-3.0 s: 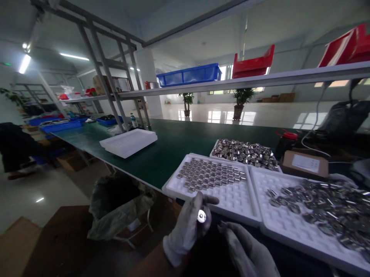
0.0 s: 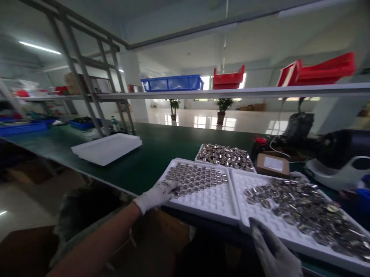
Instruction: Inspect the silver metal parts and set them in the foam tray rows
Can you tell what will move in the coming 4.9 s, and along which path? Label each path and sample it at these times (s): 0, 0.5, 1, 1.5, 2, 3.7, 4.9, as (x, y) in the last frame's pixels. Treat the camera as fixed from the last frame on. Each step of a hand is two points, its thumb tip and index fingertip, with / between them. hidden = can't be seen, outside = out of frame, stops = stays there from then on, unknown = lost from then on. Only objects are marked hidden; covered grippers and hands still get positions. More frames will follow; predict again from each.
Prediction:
round silver metal part: (175, 190) (167, 184) (197, 240) (197, 245) (201, 239) (248, 209) (248, 209)
round silver metal part: hidden hidden hidden hidden hidden (178, 192) (194, 246)
left hand: (171, 197)/(177, 186) (170, 191)/(176, 182) (193, 210)/(210, 232) (189, 212)/(203, 236) (194, 213)/(220, 229) (176, 197)/(181, 188) (187, 211)/(204, 237)

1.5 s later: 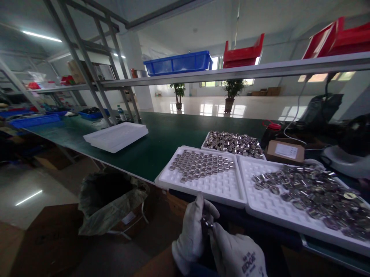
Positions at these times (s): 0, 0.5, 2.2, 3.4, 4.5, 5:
round silver metal part: (207, 223) (211, 218) (260, 194) stops
round silver metal part: hidden hidden (186, 177) (204, 223) (210, 219) (215, 222)
left hand: (198, 194)/(212, 216) (203, 195)/(229, 211) (185, 181)/(190, 173) (197, 193)/(213, 216) (199, 194)/(217, 196) (217, 200)/(219, 218)
right hand: (214, 234)/(208, 227) (213, 227)/(205, 212) (251, 210)/(250, 202) unknown

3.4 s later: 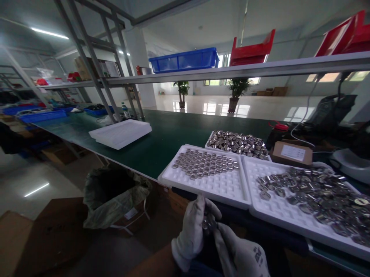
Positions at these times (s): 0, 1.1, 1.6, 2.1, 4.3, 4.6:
round silver metal part: (208, 222) (214, 218) (219, 222) (221, 220) (278, 204) (278, 204)
round silver metal part: hidden hidden hidden hidden (186, 167) (200, 196)
left hand: (201, 192)/(217, 216) (203, 193)/(221, 196) (222, 200)/(223, 218) (219, 206)/(232, 218) (190, 171)/(195, 162) (204, 177)/(215, 180)

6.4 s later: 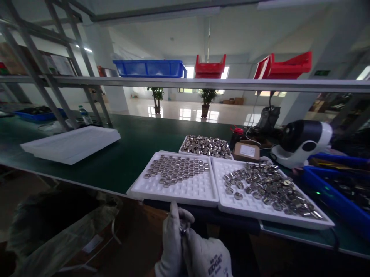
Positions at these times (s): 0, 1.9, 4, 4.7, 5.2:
round silver metal part: hidden hidden (169, 182) (182, 221) (181, 227)
right hand: (188, 235)/(182, 231) (191, 240)/(187, 237) (230, 170)/(232, 169) (193, 223)/(186, 221) unknown

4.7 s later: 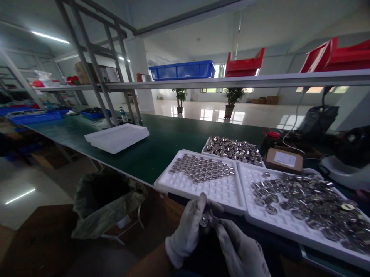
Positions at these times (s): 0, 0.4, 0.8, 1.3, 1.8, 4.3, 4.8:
left hand: (202, 192)/(218, 212) (196, 197)/(208, 218) (205, 199)/(219, 200) (197, 198)/(215, 221) (197, 199)/(213, 208) (205, 202)/(213, 196) (202, 197)/(222, 220)

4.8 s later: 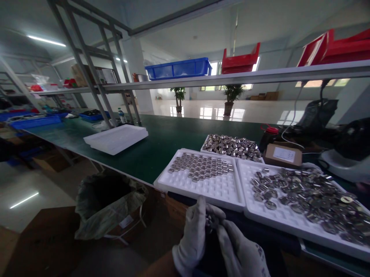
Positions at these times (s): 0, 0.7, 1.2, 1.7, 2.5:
round silver metal part: (210, 222) (214, 223) (281, 212) stops
round silver metal part: hidden hidden hidden (184, 171) (206, 226)
left hand: (201, 195)/(221, 217) (208, 201)/(224, 211) (189, 176)/(192, 166) (195, 174)/(198, 165) (203, 195)/(220, 231)
right hand: (221, 229)/(212, 225) (216, 230)/(210, 214) (285, 201)/(288, 198) (237, 220)/(232, 211) (217, 236)/(206, 210)

